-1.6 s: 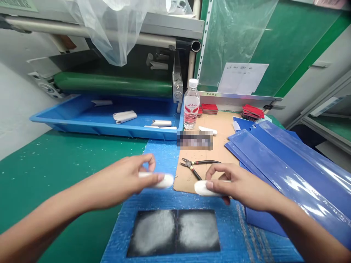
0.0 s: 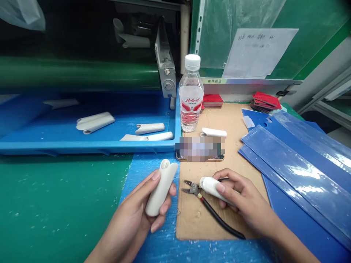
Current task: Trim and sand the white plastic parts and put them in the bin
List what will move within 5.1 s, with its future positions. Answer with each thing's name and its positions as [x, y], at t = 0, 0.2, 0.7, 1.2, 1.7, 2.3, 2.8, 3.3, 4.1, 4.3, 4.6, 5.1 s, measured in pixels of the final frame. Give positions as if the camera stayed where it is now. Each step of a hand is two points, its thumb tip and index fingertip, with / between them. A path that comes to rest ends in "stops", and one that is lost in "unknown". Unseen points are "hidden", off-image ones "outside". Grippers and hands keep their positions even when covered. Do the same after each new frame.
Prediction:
left hand: [163, 173]/[172, 175] [173, 180]/[175, 173] [175, 181]/[170, 172] [166, 176]/[172, 171] [162, 172]/[176, 184] [160, 173]/[174, 173] [162, 175]/[172, 179] [160, 173]/[175, 178] [161, 173]/[169, 170] [160, 174]/[166, 178] [160, 174]/[167, 177] [161, 174]/[170, 174]

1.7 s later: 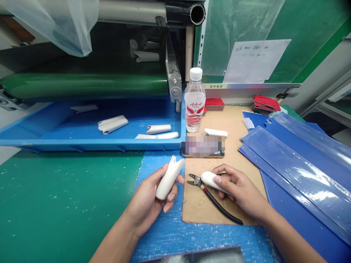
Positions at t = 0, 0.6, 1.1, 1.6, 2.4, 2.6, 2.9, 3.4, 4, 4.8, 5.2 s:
white plastic tube shell: [216, 182] [216, 182] [216, 183] [216, 183] [216, 183] [215, 183] [216, 183] [216, 183] [216, 182] [219, 176] [223, 176]
left hand: [170, 164]/[182, 174] [169, 164]/[181, 166] [171, 166]/[179, 170] [169, 165]/[181, 169] [169, 165]/[176, 163] [168, 165]/[174, 169] [169, 166]/[175, 169] [170, 166]/[177, 166] [171, 164]/[177, 162] [171, 163]/[178, 165] [171, 164]/[178, 165]
right hand: [213, 176]/[212, 177] [213, 177]/[212, 178] [213, 177]/[212, 178] [213, 177]/[212, 178] [213, 178]/[211, 179] [213, 178]/[212, 179] [213, 178]/[211, 180] [213, 179]/[212, 180] [213, 177]/[212, 178] [210, 187]/[216, 173] [223, 165]/[217, 182]

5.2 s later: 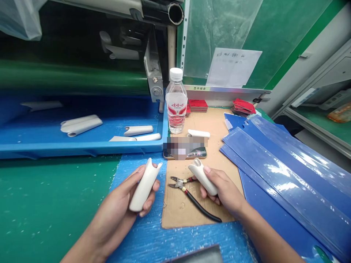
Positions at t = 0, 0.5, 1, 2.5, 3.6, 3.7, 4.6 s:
white plastic tube shell: [203, 178] [214, 169] [199, 177] [198, 180] stops
left hand: [150, 169]/[158, 170] [148, 171]/[156, 170] [149, 170]/[157, 168] [159, 179]/[161, 172] [154, 171]/[163, 183] [152, 171]/[164, 178] [148, 168]/[161, 169]
right hand: [203, 167]/[198, 185] [216, 156]/[202, 170] [192, 185]/[195, 175] [191, 186]/[193, 178] stops

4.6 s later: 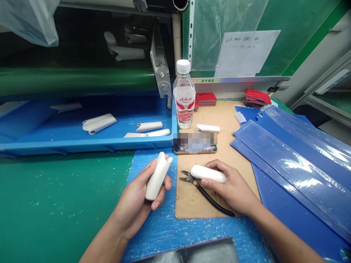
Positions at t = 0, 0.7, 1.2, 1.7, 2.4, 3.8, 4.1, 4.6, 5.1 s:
left hand: [160, 162]/[172, 163] [161, 162]/[167, 169] [165, 165]/[171, 168] [167, 165]/[172, 171] stops

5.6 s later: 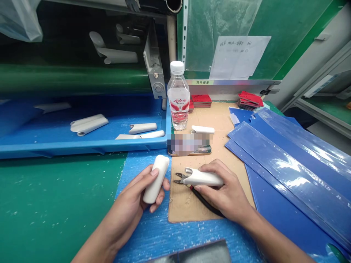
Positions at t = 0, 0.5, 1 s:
white plastic tube shell: [203, 178] [203, 177] [211, 172]
right hand: [197, 185]/[198, 174] [198, 180]/[196, 180] [212, 159]/[199, 178]

